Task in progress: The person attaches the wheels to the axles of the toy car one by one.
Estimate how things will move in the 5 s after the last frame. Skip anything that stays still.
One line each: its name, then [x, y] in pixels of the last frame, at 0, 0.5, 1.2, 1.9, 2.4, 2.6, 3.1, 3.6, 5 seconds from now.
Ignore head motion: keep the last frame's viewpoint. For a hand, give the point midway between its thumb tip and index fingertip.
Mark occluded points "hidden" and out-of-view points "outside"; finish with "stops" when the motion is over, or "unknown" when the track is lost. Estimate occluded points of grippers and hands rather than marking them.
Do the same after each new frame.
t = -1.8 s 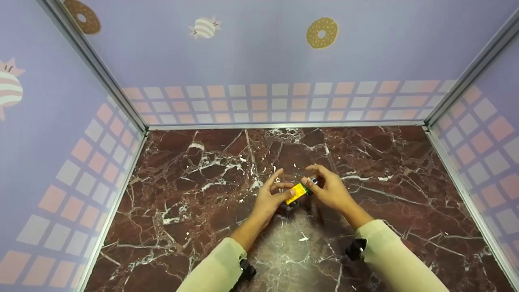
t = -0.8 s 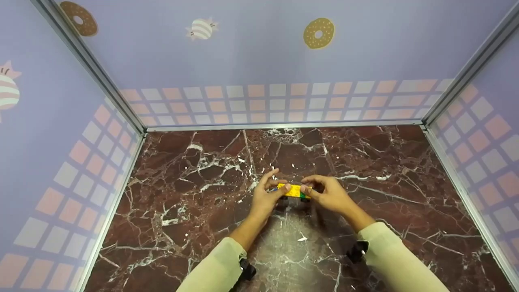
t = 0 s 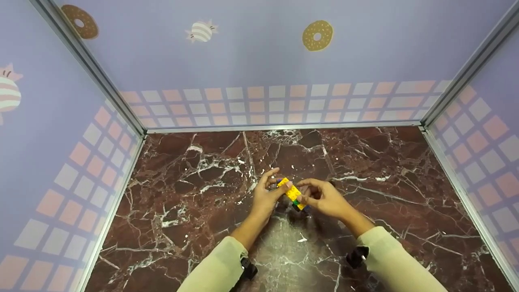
left hand: [282, 173] [284, 172] [285, 173] [288, 173] [290, 179] [291, 180] [289, 180] [286, 182] [288, 187]
right hand: [295, 189] [294, 190] [293, 197] [293, 197] [294, 196] [295, 196] [297, 194] [306, 189] [316, 186]

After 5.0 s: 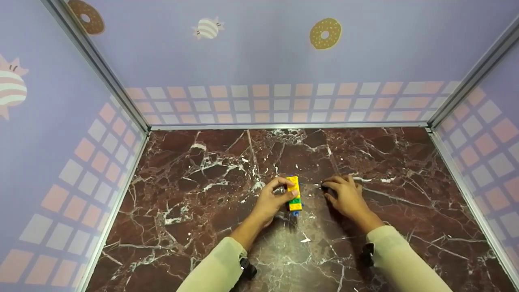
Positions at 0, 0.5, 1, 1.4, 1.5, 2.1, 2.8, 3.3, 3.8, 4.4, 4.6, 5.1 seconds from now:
small black toy wheel: [325, 188] [325, 189] [325, 189] [325, 189] [325, 189] [323, 183] [312, 179] [307, 180] stops
right hand: [320, 186] [321, 188] [322, 188] [322, 188] [322, 187] [319, 179] [308, 177] [303, 178] stops

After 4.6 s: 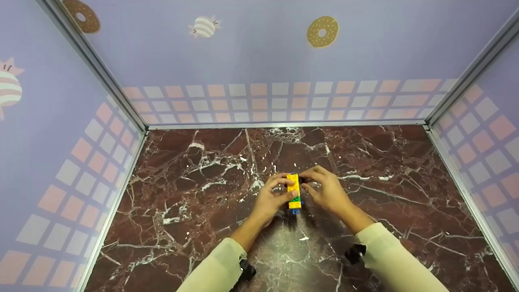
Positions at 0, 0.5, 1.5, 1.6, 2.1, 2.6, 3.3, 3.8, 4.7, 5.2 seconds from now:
right hand: [298, 178] [298, 178] [299, 178] [298, 178] [298, 178] [297, 178] [298, 178] [299, 177] [327, 178] [328, 183]

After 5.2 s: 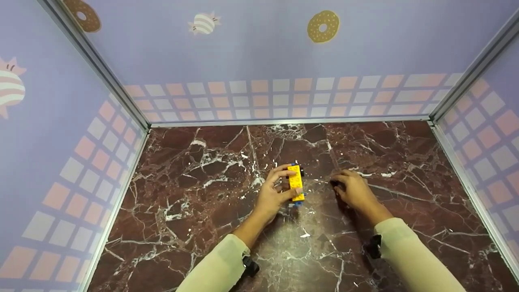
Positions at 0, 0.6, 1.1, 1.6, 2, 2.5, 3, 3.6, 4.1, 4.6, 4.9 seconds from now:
small black toy wheel: [334, 183] [335, 184] [331, 182] [322, 181] [316, 182] [310, 184] [308, 187] stops
right hand: [330, 180] [333, 182] [327, 179] [318, 179] [312, 180] [307, 183] [304, 186] stops

